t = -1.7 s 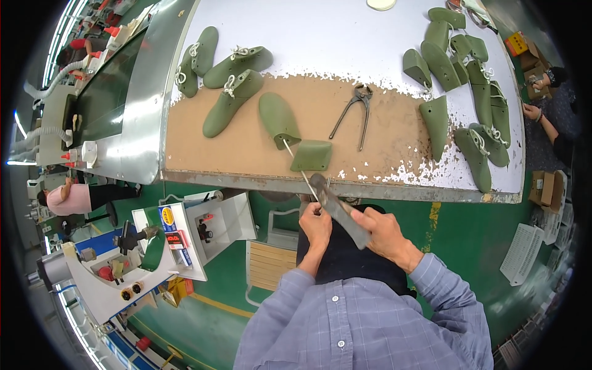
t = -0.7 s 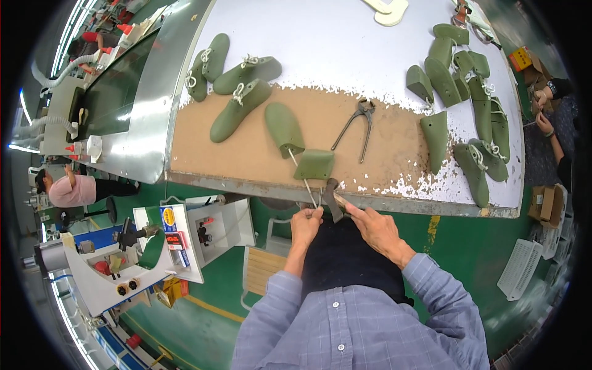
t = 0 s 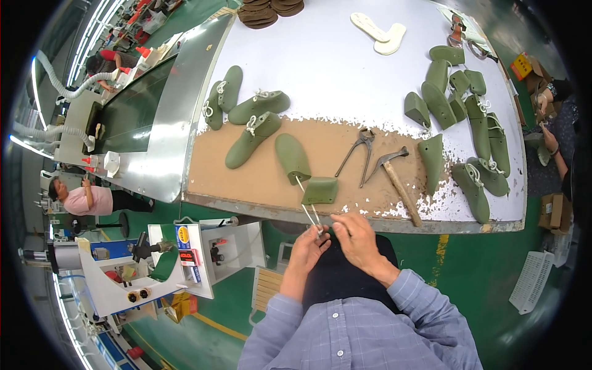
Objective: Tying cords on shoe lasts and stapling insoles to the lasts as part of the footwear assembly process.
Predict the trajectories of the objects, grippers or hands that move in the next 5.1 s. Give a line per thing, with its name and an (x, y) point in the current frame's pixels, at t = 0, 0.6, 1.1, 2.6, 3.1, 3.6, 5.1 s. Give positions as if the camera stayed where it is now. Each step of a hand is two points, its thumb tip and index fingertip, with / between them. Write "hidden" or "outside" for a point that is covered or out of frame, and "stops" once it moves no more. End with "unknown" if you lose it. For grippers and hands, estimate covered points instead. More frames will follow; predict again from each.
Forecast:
green shoe last with cord: (299, 166) (303, 166) (303, 178) (304, 179) (302, 179) (306, 180) (309, 178)
left hand: (312, 227)/(320, 227) (334, 188)/(331, 160) (326, 193)/(323, 175) (322, 196)/(321, 177) (322, 195)/(320, 175) (325, 194)/(323, 174) (322, 192)/(318, 171)
right hand: (338, 226)/(336, 218) (297, 189)/(294, 185) (333, 184)/(334, 179) (326, 188)/(329, 190) (327, 189)/(327, 184) (324, 185)/(327, 176) (371, 214)/(382, 198)

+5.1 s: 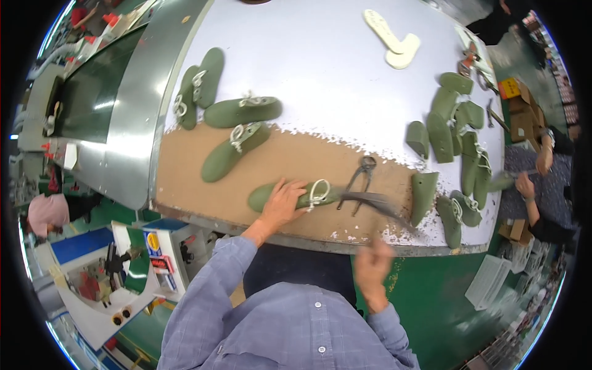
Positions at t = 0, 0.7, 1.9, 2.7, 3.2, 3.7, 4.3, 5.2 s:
wooden-handled hammer: (377, 217) (398, 209) (398, 209) (398, 209) (398, 209) (398, 209) (332, 258) (335, 253)
green shoe last with cord: (292, 197) (233, 153) stops
green shoe last with cord: (423, 194) (408, 179) (268, 189) (268, 202) (277, 209) (279, 206) (279, 202) (282, 197)
left hand: (304, 210)/(303, 191) (301, 166)/(294, 145) (256, 225)/(247, 202) (295, 217)/(293, 205) (299, 267)/(297, 260) (313, 257)/(307, 259) (312, 249)/(306, 251) (311, 245)/(308, 250)
right hand: (361, 248)/(373, 234) (403, 182)/(420, 170) (272, 184)/(272, 178) (338, 199)/(329, 191) (300, 260)/(289, 255) (381, 229)/(390, 214) (354, 266)/(346, 253) (352, 261)/(347, 250)

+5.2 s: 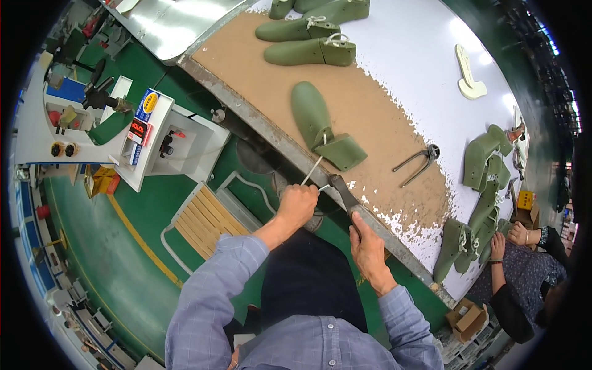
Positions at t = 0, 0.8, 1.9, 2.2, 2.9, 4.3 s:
wooden-handled hammer: (350, 202) (340, 205) (349, 212) (344, 197) (338, 198) (396, 195)
left hand: (312, 195)/(306, 197) (310, 195)/(306, 198) (315, 194)/(308, 200) (314, 192)/(303, 199) (310, 190)/(301, 195) (342, 160)/(353, 128)
right hand: (353, 229)/(355, 213) (351, 229)/(350, 214) (350, 233)/(353, 227) (349, 226)/(350, 211) (346, 220)/(344, 201) (398, 119)/(382, 112)

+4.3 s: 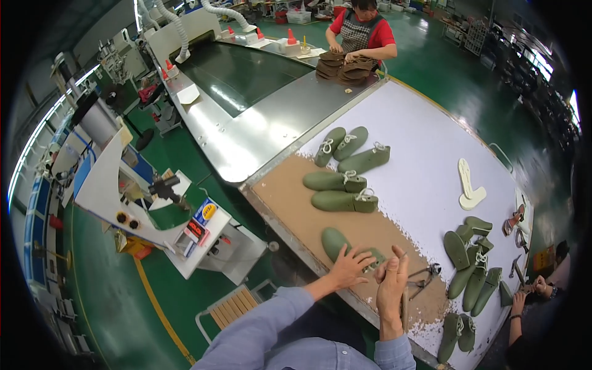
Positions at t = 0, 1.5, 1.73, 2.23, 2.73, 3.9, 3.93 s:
green shoe last with cord: (348, 252) (340, 249) (341, 250) (343, 251) (342, 252) (422, 235) (422, 235)
white insoles with red print: (465, 178) (465, 178) (465, 178) (465, 178) (465, 178) (456, 172) (453, 169)
white insole: (474, 199) (474, 199) (474, 199) (474, 199) (474, 199) (470, 190) (469, 187)
left hand: (364, 278)/(372, 255) (351, 266)/(360, 251) (352, 268)/(360, 253) (354, 269)/(362, 253) (351, 270)/(360, 256) (328, 185)/(332, 163) (330, 169)/(331, 144)
right hand: (399, 256)/(391, 250) (358, 262)/(361, 260) (361, 260)/(362, 264) (362, 263)/(362, 265) (359, 264)/(361, 265) (452, 183)/(465, 189) (447, 182)/(462, 186)

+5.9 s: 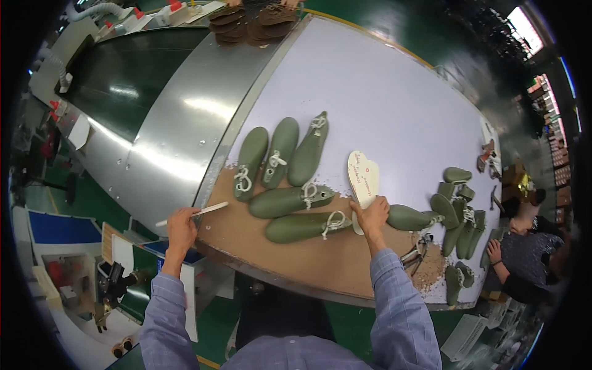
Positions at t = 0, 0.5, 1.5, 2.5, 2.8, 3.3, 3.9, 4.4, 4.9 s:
green shoe last with cord: (250, 164) (250, 164) (250, 164) (237, 169) (269, 274) (283, 301) (278, 302) (285, 303) (285, 300)
white insoles with red print: (362, 180) (385, 180) (367, 233) (316, 304) (288, 291) (284, 310) (289, 306) stops
white insole: (192, 214) (208, 198) (216, 219) stops
white insole: hidden (384, 182) (200, 191) (201, 204) stops
white insole: (368, 196) hidden hidden (381, 224) stops
left hand: (190, 222)/(197, 214) (218, 222)/(209, 207) (197, 218)/(183, 210) (227, 179)/(225, 170) (251, 297)/(248, 284) (297, 313)/(304, 293) (295, 314)/(298, 297) (308, 316)/(311, 297) (308, 306)/(309, 288)
right hand: (361, 204)/(379, 199) (372, 214)/(386, 195) (382, 252)/(401, 241) (315, 302)/(312, 284) (261, 308)/(283, 279) (295, 308)/(297, 298) (359, 280)/(362, 273) (378, 282)/(377, 275) (305, 342)/(309, 334)

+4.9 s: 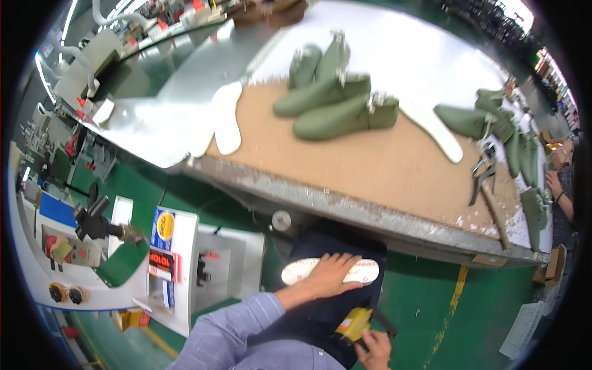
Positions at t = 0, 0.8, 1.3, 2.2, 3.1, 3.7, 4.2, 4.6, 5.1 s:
green shoe last with cord: (325, 282) (325, 273) (346, 270) (336, 279) (330, 279) (335, 278) (333, 278) stops
white insoles with red print: (330, 271) (311, 274) (311, 272) (286, 295) (207, 130) (187, 104) (183, 128) (166, 113) (168, 121)
yellow staple gun: (359, 326) hidden hidden (326, 309) stops
left hand: (359, 284)/(358, 256) (336, 292)/(339, 264) (334, 293)/(335, 264) (296, 300)/(281, 272) (203, 141)/(176, 122) (176, 117)/(157, 104) (182, 124)/(176, 118) (145, 135)/(153, 122) (175, 133)/(170, 118)
right hand: (356, 346)/(362, 331) (361, 276)/(364, 267) (361, 273)/(364, 264) (368, 274)/(376, 266) (347, 288)/(369, 264) (354, 289)/(374, 268) (355, 287)/(371, 268) stops

